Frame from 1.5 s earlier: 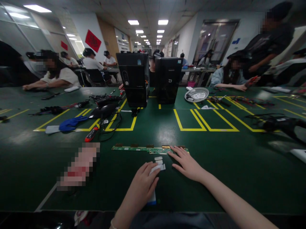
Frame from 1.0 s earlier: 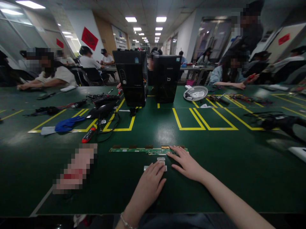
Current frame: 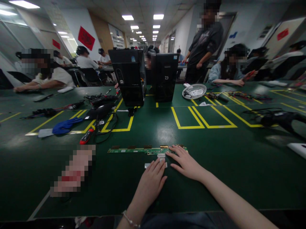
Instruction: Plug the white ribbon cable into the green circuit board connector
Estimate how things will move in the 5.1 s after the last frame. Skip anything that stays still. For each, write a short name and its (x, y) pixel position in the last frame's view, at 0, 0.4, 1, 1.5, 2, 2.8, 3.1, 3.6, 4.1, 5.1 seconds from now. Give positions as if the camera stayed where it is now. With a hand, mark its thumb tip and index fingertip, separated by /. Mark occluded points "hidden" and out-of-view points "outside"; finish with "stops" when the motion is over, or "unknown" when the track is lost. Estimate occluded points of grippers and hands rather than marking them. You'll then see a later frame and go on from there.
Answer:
left hand: (165, 175)/(167, 164) (164, 175)/(167, 165) (164, 176)/(168, 165) (163, 176)/(167, 165) (164, 176)/(168, 165) (163, 176)/(166, 164) (163, 175)/(166, 164) (162, 175)/(167, 164) (160, 173)/(168, 164) (159, 172)/(168, 164)

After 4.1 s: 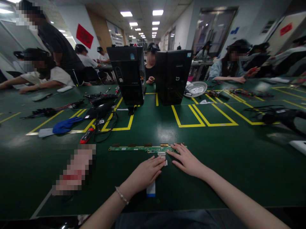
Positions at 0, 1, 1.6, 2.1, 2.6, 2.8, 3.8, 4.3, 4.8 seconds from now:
white ribbon cable: (154, 167) (155, 167) (154, 167) (152, 171) (152, 170) (152, 170) (220, 150) (239, 143) hidden
long green circuit board: (148, 149) hidden (148, 149) (148, 149) (149, 149) (149, 149) (232, 145) (257, 142) hidden
left hand: (161, 171)/(169, 163) (160, 171)/(168, 162) (160, 169)/(169, 163) (141, 163)/(147, 154) (131, 171)/(135, 164) stops

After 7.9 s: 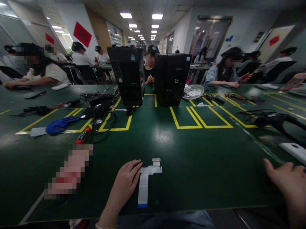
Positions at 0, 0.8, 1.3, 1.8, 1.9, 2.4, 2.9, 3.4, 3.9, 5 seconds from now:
white ribbon cable: (145, 177) (145, 177) (145, 177) (145, 177) (145, 177) (145, 177) (145, 177) (145, 177) (155, 169) (156, 162)
long green circuit board: (262, 146) (233, 150) (213, 146) (195, 143) (184, 141) (155, 143) (146, 148) stops
left hand: (138, 171)/(142, 163) (139, 171)/(143, 163) (138, 171)/(142, 163) (139, 171)/(143, 163) (139, 171)/(143, 163) (139, 170)/(143, 163) (139, 171)/(143, 163) (139, 171)/(143, 163) (154, 177)/(158, 166) (173, 171)/(168, 157)
right hand: (270, 157)/(290, 165) (265, 172)/(264, 164) unknown

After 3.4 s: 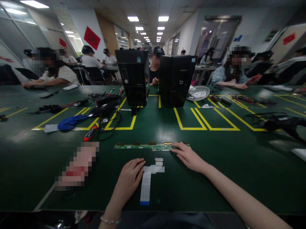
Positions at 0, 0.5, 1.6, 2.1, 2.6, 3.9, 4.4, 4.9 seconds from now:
white ribbon cable: (147, 176) (158, 169) (159, 161) (159, 161) (158, 161) (159, 163) (158, 167) (158, 166)
left hand: (142, 169)/(146, 162) (157, 176)/(161, 165) (176, 171)/(171, 157) (175, 171)/(171, 157) (175, 171)/(171, 157) (171, 169)/(172, 157) (151, 163)/(156, 154) (138, 168)/(142, 160)
right hand: (179, 155)/(171, 150) (177, 157)/(171, 150) (176, 157)/(171, 149) (176, 157)/(170, 149) (176, 157)/(170, 149) (176, 158)/(170, 149) (176, 159)/(169, 151) (171, 169)/(164, 155)

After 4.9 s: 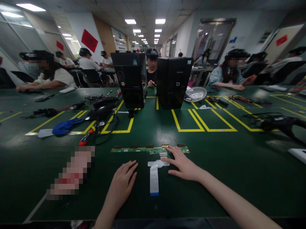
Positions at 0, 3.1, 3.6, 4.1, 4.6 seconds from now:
white ribbon cable: (154, 170) hidden (257, 157) (211, 166) (153, 176)
long green circuit board: (150, 150) hidden (265, 146) stops

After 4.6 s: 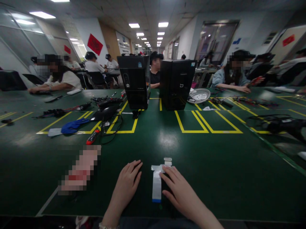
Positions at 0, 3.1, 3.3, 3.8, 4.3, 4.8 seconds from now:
white ribbon cable: (157, 176) (148, 178) stops
long green circuit board: (274, 148) (218, 152) (194, 147) (153, 147) (148, 148) (150, 148)
right hand: (165, 191)/(159, 174) (244, 161)/(246, 156) (218, 158)/(223, 149) (177, 164)/(179, 148) (177, 151)/(172, 147) (172, 162)/(167, 150)

